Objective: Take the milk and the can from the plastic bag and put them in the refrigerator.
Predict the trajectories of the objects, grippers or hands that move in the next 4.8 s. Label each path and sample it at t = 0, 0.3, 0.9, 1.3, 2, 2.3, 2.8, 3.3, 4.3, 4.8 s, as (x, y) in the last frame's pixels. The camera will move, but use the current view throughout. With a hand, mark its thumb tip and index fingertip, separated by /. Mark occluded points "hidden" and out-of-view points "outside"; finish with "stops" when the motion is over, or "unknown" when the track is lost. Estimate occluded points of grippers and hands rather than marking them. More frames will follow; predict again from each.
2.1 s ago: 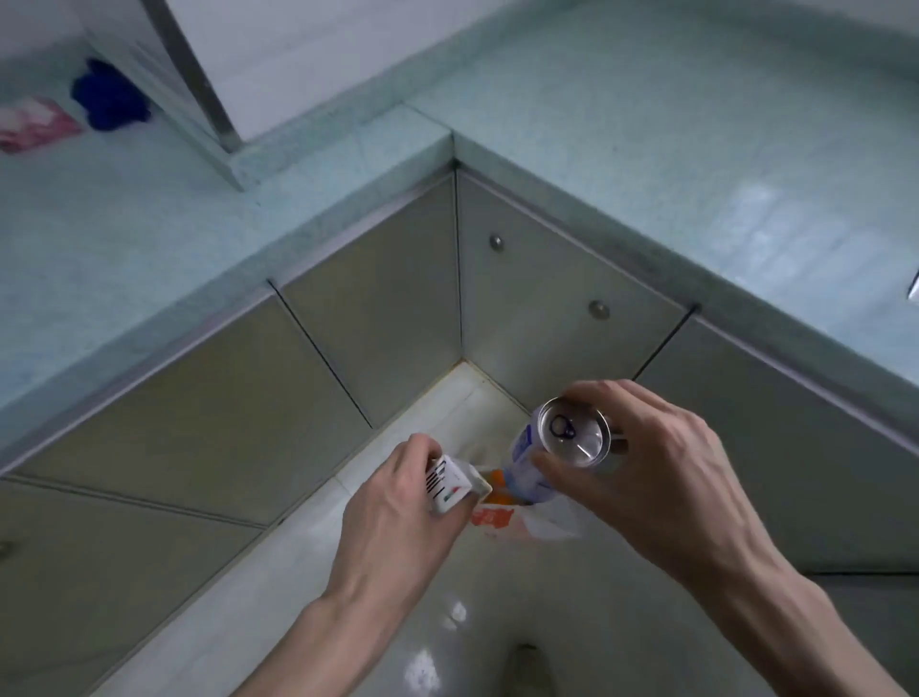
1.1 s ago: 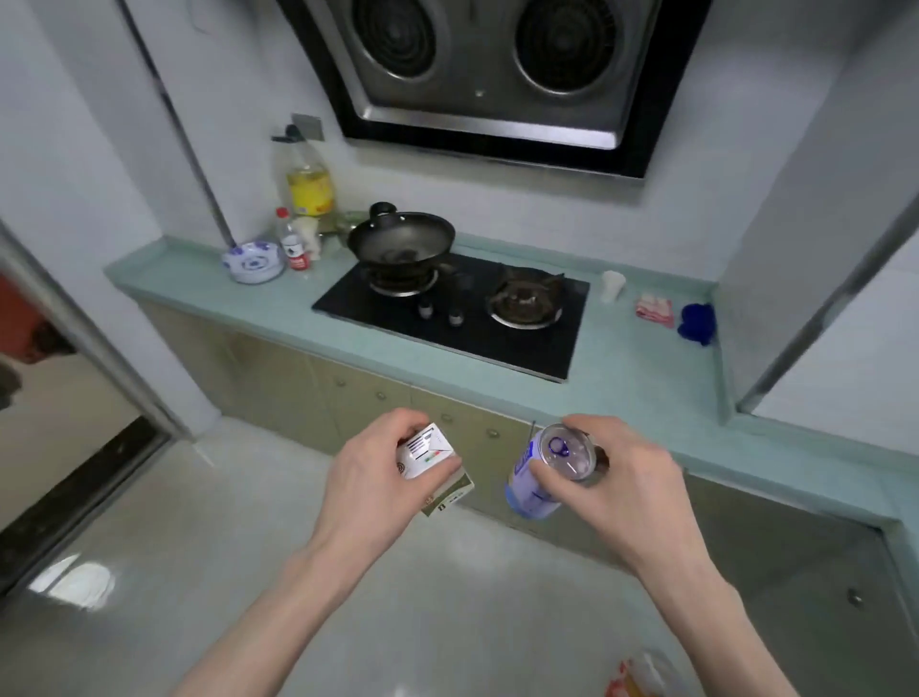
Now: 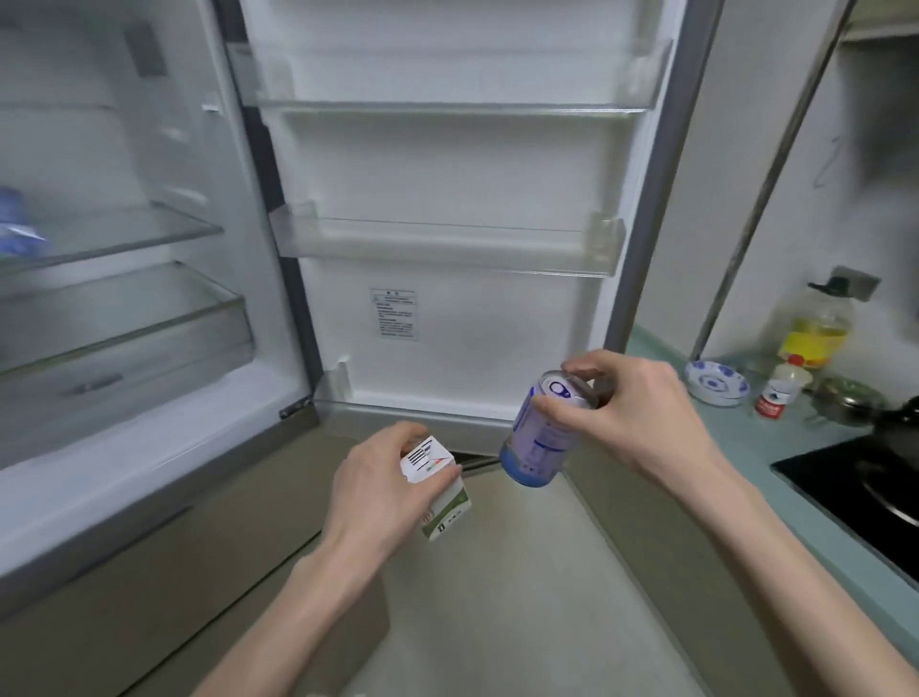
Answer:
white and green milk carton: (437, 487) (356, 454) (139, 403) outside outside (28, 190) (74, 198) (84, 202) (79, 197) (87, 215)
purple and blue can: (544, 430) (434, 383) (141, 291) (51, 213) (102, 183) (132, 196) (141, 200) (151, 203) stops
left hand: (453, 465)/(431, 437) (370, 424)/(346, 403) (149, 360)/(119, 364) (3, 255)/outside outside (19, 137)/outside (69, 152)/(43, 157) (86, 166)/(61, 170) (64, 178)/(32, 158) (67, 206)/(67, 199)
right hand: (537, 401)/(558, 375) (412, 350)/(434, 326) (93, 238)/(134, 225) outside/(57, 164) (48, 125)/(100, 136) (80, 144)/(129, 148) (97, 155)/(140, 157) (106, 159)/(143, 159) (109, 159)/(138, 139) (111, 168)/(140, 145)

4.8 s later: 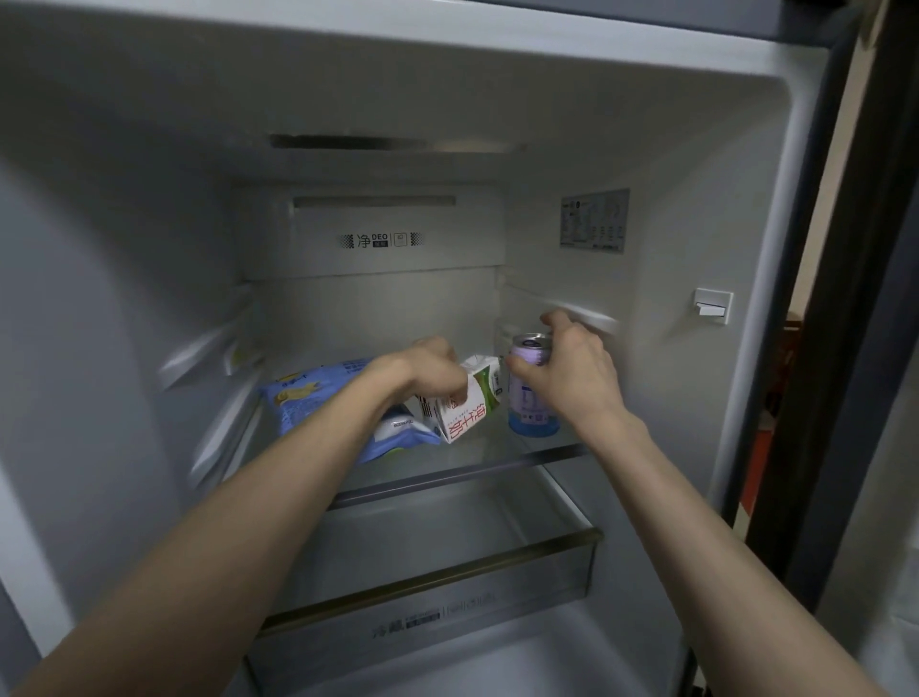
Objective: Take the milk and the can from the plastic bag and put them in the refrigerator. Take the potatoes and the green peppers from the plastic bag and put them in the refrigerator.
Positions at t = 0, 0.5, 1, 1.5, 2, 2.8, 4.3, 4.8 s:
white and green milk carton: (465, 400) (458, 379) (458, 376) (455, 378) (455, 378) hidden hidden hidden
purple and blue can: (531, 387) (519, 378) (504, 370) (505, 368) (505, 368) (505, 368) hidden hidden
left hand: (454, 394)/(452, 379) (447, 384)/(444, 345) (450, 385)/(440, 343) (458, 397)/(444, 350) (516, 534)/(491, 464) unknown
right hand: (513, 356)/(544, 325) (502, 355)/(537, 311) (496, 351)/(518, 308) (524, 402)/(550, 351) (619, 518)/(659, 444) unknown

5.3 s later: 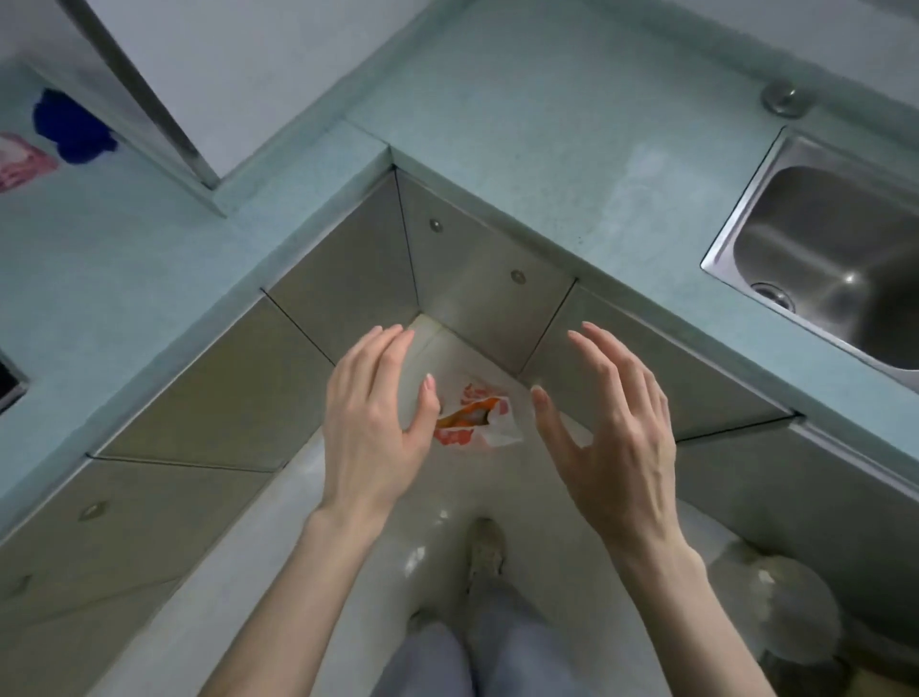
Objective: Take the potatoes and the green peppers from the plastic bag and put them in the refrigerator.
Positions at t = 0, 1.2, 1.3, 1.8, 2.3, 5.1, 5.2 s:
yellow potato: hidden hidden hidden hidden (446, 423) hidden (469, 421)
left hand: (422, 373)/(406, 330) (453, 444)/(458, 432) (454, 433)/(458, 422) (455, 407)/(459, 392) (449, 419)/(454, 389) unknown
right hand: (546, 389)/(581, 339) (477, 435)/(484, 417) (476, 435)/(480, 420) (467, 417)/(468, 407) (471, 446)/(491, 412) (478, 424)/(483, 405) (484, 423)/(487, 404)

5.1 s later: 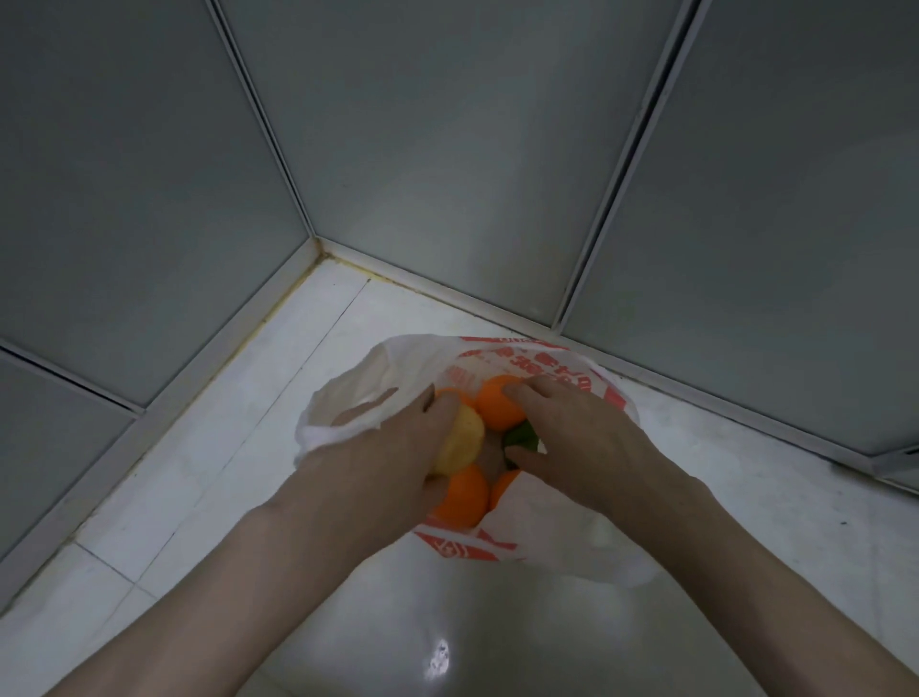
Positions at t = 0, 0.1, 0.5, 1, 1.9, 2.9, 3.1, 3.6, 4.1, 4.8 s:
white plastic bag with red print: (481, 457) (488, 454) (498, 443) (488, 440) (516, 471) hidden hidden hidden hidden hidden
yellow potato: hidden (465, 426) (455, 359) (478, 355) (452, 355) hidden hidden hidden hidden hidden
green bell pepper: (521, 443) (521, 443) (521, 443) (518, 439) (495, 421) hidden hidden hidden hidden hidden
right hand: (493, 442)/(493, 386) (509, 440)/(505, 383) (552, 466)/(530, 398) (525, 435)/(527, 411) (479, 453)/(503, 395) unknown

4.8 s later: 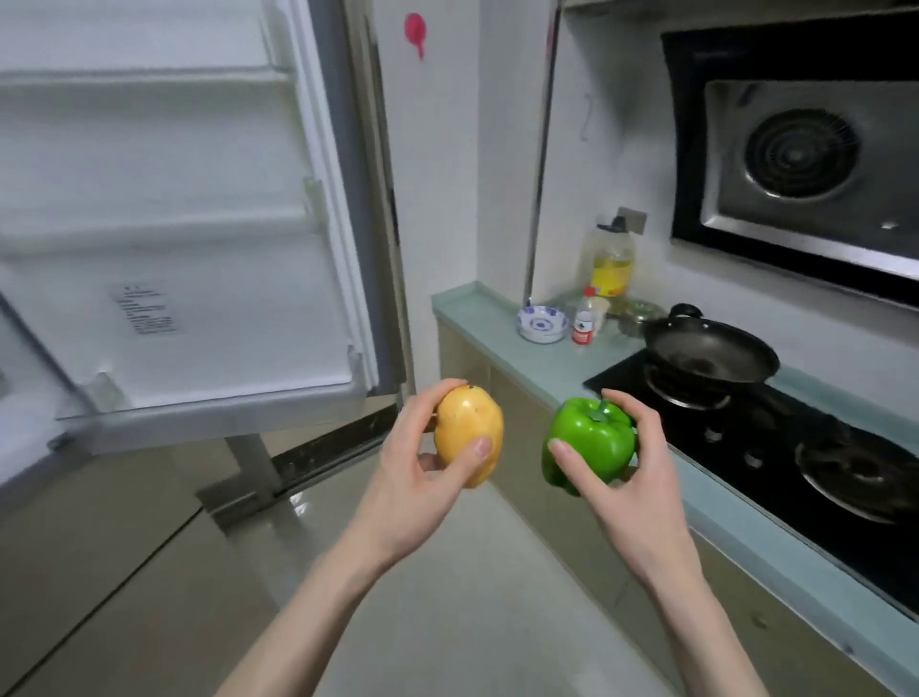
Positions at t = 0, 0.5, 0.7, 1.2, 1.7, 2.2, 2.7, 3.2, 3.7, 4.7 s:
yellow potato: (468, 435) (153, 383) (33, 381) outside outside outside outside outside outside outside
green bell pepper: (590, 444) (248, 349) (139, 328) outside outside outside outside outside outside outside
left hand: (484, 442)/(472, 390) (175, 391)/(144, 343) (60, 385)/(16, 337) outside outside outside outside outside outside outside
right hand: (553, 451)/(599, 396) (240, 361)/(282, 306) (128, 342)/(171, 280) outside outside outside outside outside outside outside

